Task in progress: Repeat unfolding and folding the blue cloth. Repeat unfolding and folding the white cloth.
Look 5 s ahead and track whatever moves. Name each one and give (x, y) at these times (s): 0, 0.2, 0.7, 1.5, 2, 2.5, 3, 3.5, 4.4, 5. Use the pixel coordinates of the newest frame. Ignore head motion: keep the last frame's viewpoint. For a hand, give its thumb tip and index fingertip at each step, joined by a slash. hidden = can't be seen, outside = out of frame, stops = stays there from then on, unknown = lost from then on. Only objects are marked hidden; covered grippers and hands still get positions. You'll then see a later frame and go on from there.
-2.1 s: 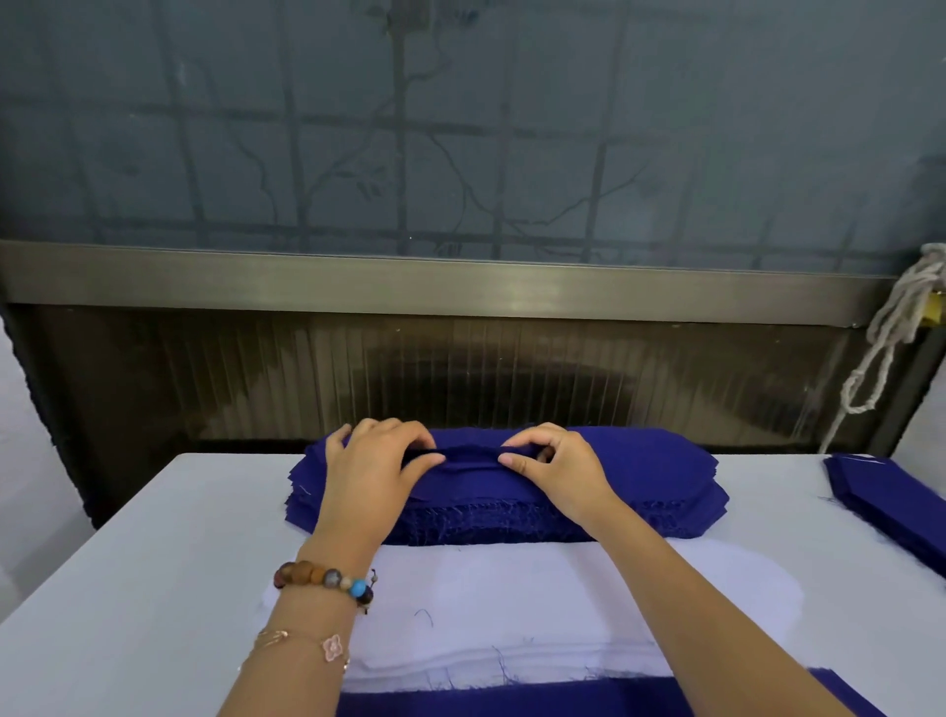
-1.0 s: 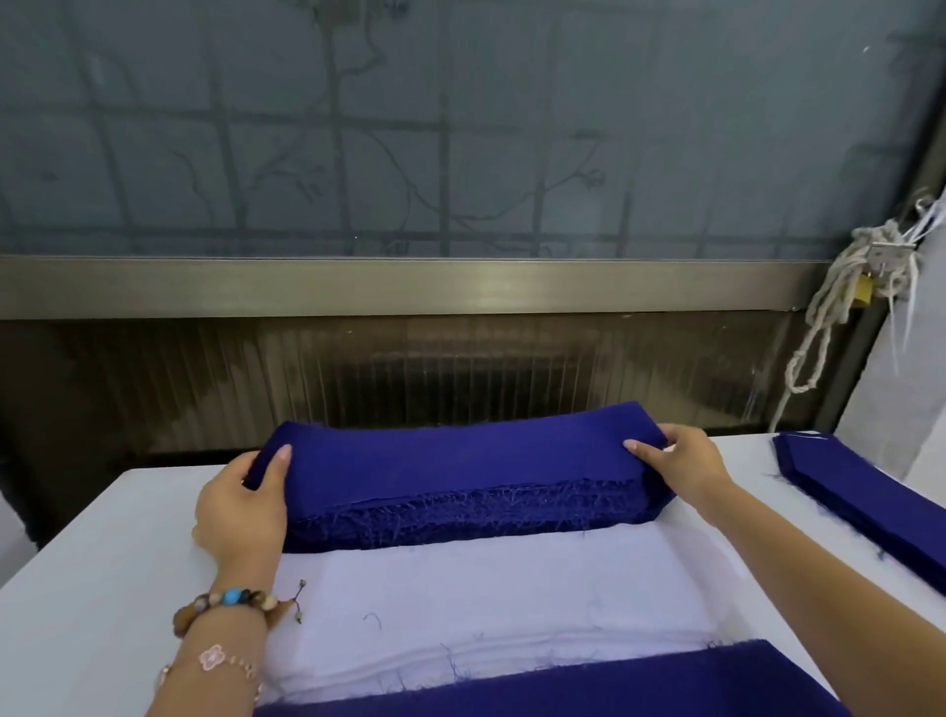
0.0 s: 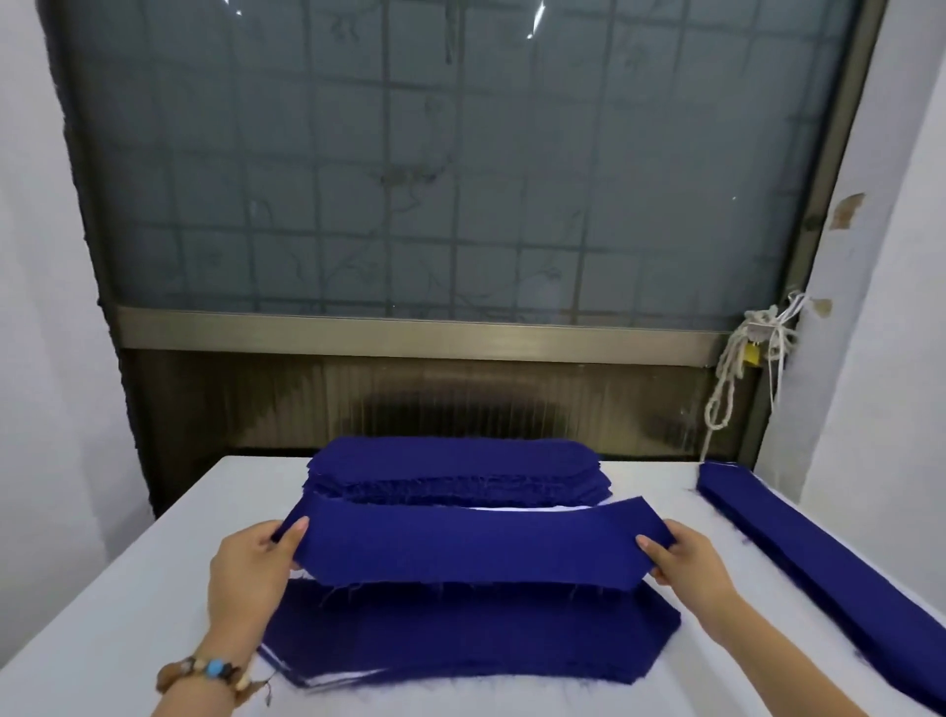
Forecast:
blue cloth piece: (470, 544) (471, 578) (473, 611) (469, 610) (466, 609) (474, 612) (465, 627) stops
left hand: (302, 514)/(305, 547) (292, 550)/(294, 584) (299, 594)/(296, 621) (276, 606)/(278, 594) (273, 604)/(274, 589) (333, 623)/(347, 620) (380, 541)/(361, 573) (431, 518)/(435, 494) (430, 568)/(437, 545) (430, 552)/(437, 527)
right hand: (640, 537)/(639, 538) (648, 577)/(649, 578) (657, 605)/(664, 616) (661, 604)/(665, 603) (664, 600)/(662, 599) (627, 608)/(603, 613) (572, 556)/(581, 573) (480, 521)/(478, 510) (483, 521)/(479, 491) (486, 520)/(477, 509)

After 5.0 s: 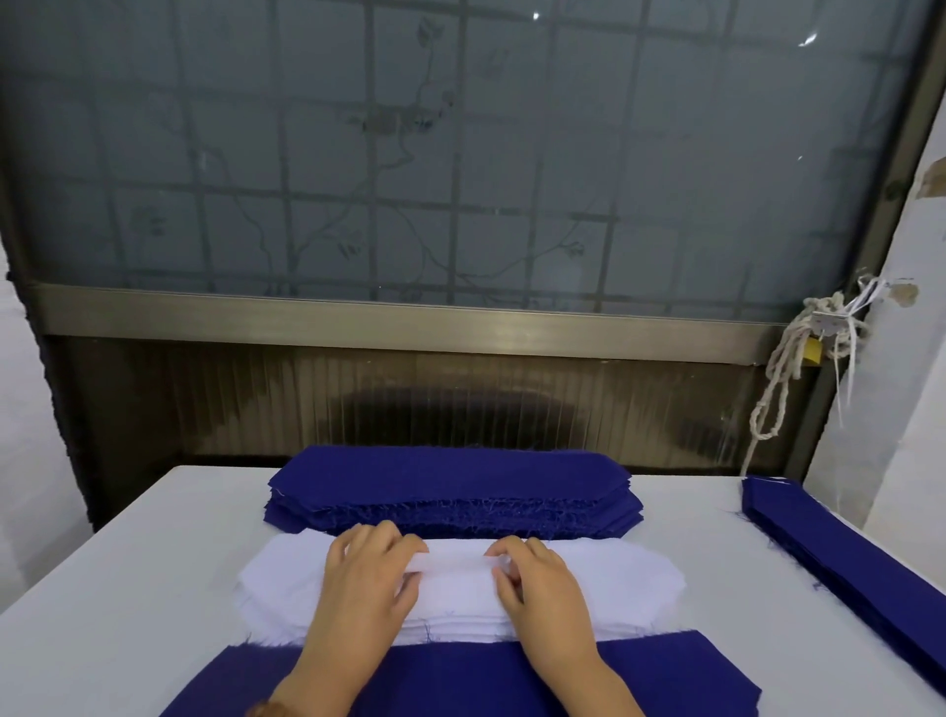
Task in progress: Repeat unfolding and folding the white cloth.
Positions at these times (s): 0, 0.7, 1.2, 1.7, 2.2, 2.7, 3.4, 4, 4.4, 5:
white cloth piece: (460, 577) (462, 578) (459, 578) (461, 578) (466, 576) (478, 546) (475, 699) (473, 703) (472, 701) (463, 706)
left hand: (419, 601)/(428, 569) (419, 544)/(419, 551) (406, 579)/(391, 565) (351, 553)/(340, 542) (295, 565)/(274, 550) (276, 516)/(287, 518) (246, 666)/(240, 635) (238, 674)/(235, 644) (214, 689)/(219, 646) (399, 554)/(411, 544)
right hand: (491, 560)/(480, 544) (503, 561)/(497, 555) (498, 561)/(479, 530) (562, 551)/(577, 537) (646, 565)/(649, 554) (685, 524)/(676, 520) (707, 660)/(700, 634) (718, 677)/(716, 639) (717, 675)/(707, 637) (514, 562)/(499, 555)

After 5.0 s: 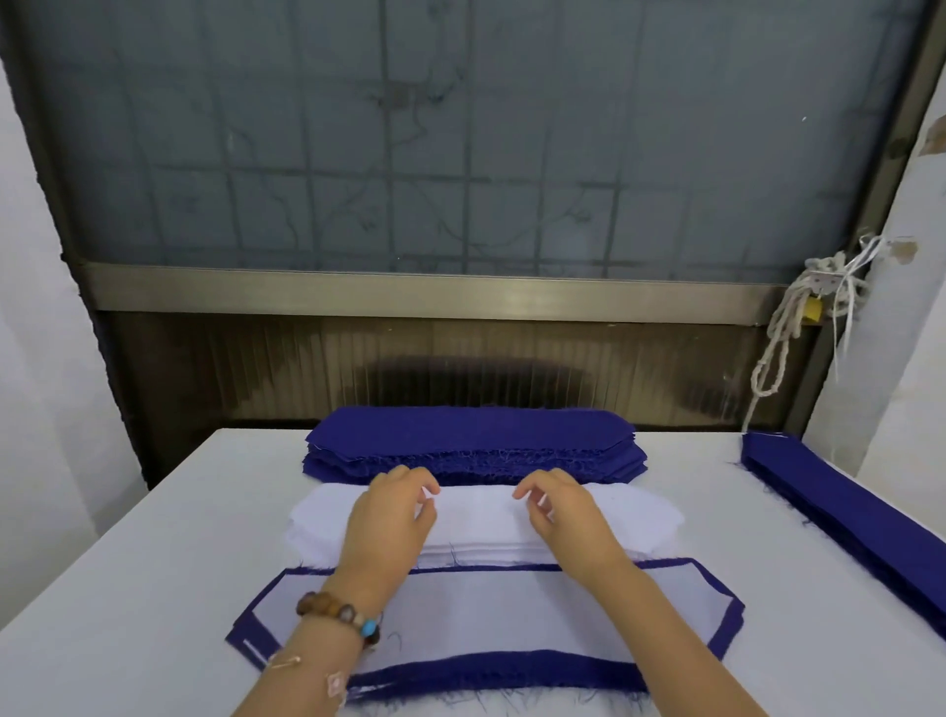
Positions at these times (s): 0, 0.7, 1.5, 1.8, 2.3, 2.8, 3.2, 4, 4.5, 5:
white cloth piece: (483, 514) (475, 511) (481, 512) (480, 512) (477, 512) (485, 514) (485, 514) (494, 515) (493, 605) (492, 605)
left hand: (427, 492)/(438, 484) (440, 495)/(444, 473) (432, 512)/(454, 487) (429, 517)/(439, 510) (363, 497)/(362, 491) (342, 498)/(319, 484) (339, 497)/(323, 484) (299, 474)/(290, 469) (299, 581)/(294, 565) (286, 596)/(281, 573)
right hand: (529, 499)/(515, 494) (502, 506)/(499, 500) (508, 502)/(494, 484) (507, 502)/(499, 493) (569, 495)/(562, 479) (634, 497)/(651, 495) (642, 513)/(648, 490) (678, 504)/(693, 485) (692, 585)/(692, 585) (701, 594)/(713, 564)

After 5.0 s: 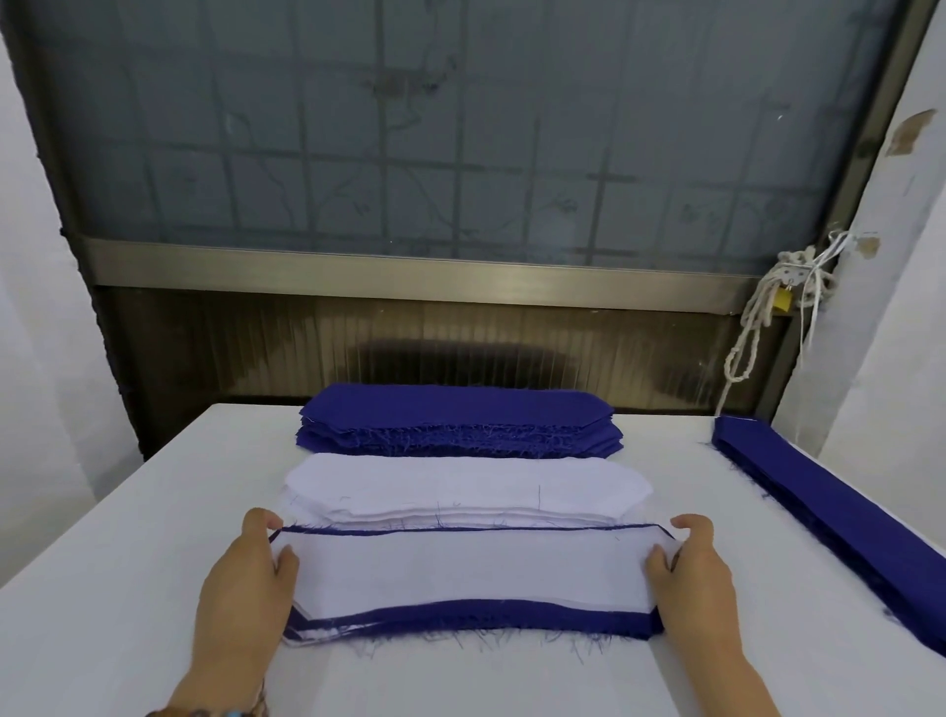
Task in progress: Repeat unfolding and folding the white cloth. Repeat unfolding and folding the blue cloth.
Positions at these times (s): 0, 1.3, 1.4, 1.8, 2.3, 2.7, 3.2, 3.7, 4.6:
left hand: (281, 551)/(276, 530) (338, 544)/(344, 550) (339, 529)/(341, 543) (400, 417)/(404, 396) (409, 396)/(413, 396) (403, 401)/(364, 379) (367, 396)/(335, 386) (345, 402)/(313, 398) (317, 397)/(302, 397)
right hand: (663, 555)/(675, 528) (599, 541)/(603, 554) (600, 530)/(610, 548) (510, 431)/(500, 413) (465, 402)/(478, 406) (462, 406)/(475, 379) (467, 403)/(475, 379) (450, 405)/(470, 383) (450, 408)/(470, 382)

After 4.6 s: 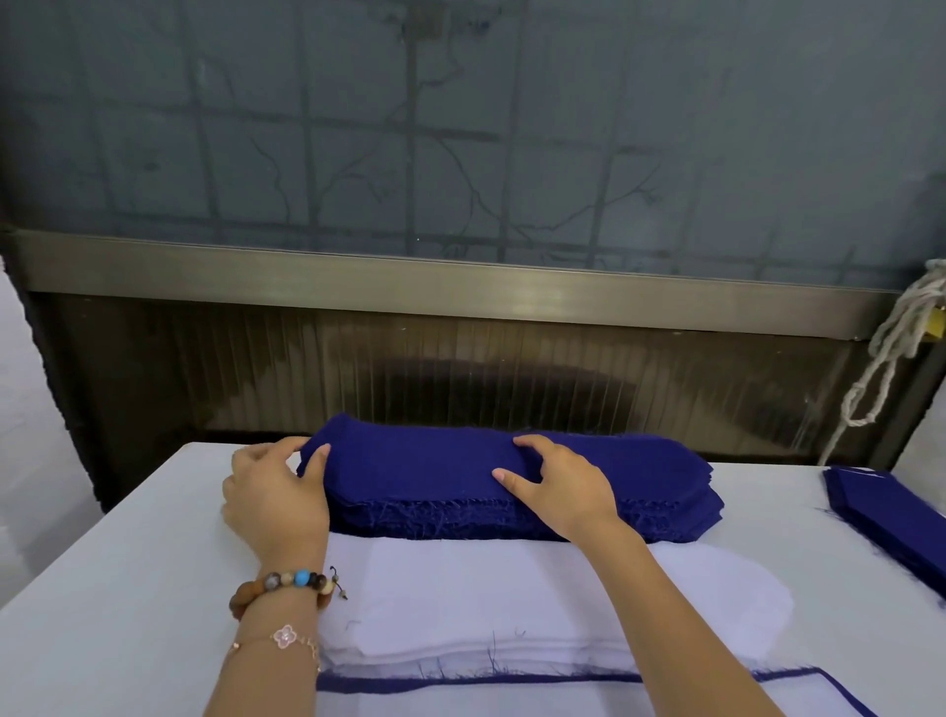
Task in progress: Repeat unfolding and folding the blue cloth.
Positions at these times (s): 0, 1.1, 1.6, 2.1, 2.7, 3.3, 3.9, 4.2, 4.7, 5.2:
blue cloth piece: (492, 461) (493, 460) (520, 454) (517, 461) (460, 444) (494, 457) (511, 442) (541, 463) (535, 683) outside
left hand: (317, 448)/(296, 446) (367, 449)/(371, 440) (389, 452)/(389, 440) (321, 445)/(319, 408) (345, 448)/(357, 428) (336, 431)/(341, 426) (335, 418)/(332, 420) (350, 413)/(344, 420) (265, 641)/(247, 662) (265, 708)/(248, 660)
right hand: (496, 464)/(518, 425) (497, 468)/(523, 424) (468, 469)/(443, 439) (403, 454)/(417, 474) (444, 458)/(471, 406) (627, 460)/(632, 462) (702, 439)/(704, 437) (769, 464)/(761, 462) (837, 656)/(825, 652) (832, 707)/outside

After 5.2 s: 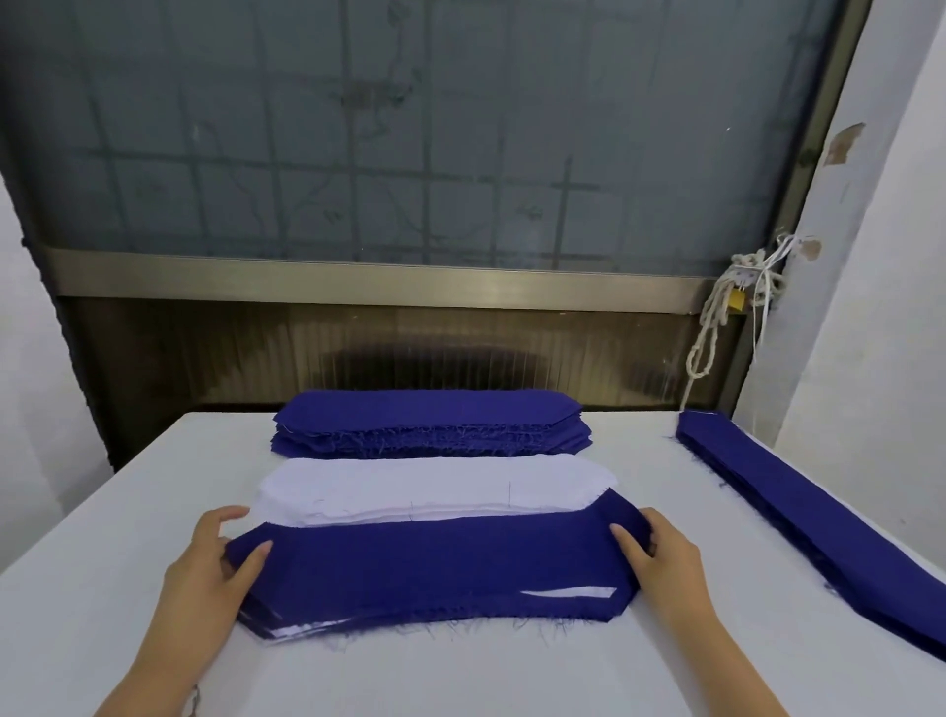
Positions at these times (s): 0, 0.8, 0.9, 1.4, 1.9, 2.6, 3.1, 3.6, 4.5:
left hand: (264, 540)/(252, 514) (238, 559)/(254, 552) (231, 561)/(249, 556) (229, 561)/(246, 555) (222, 564)/(248, 547) (317, 585)/(323, 570) (387, 452)/(391, 438) (403, 391)/(400, 400) (394, 402)/(393, 398)
right hand: (616, 528)/(625, 540) (630, 531)/(639, 548) (629, 538)/(639, 550) (636, 532)/(639, 541) (641, 533)/(648, 522) (556, 547)/(578, 551) (504, 447)/(506, 458) (431, 400)/(439, 402) (428, 400)/(431, 388)

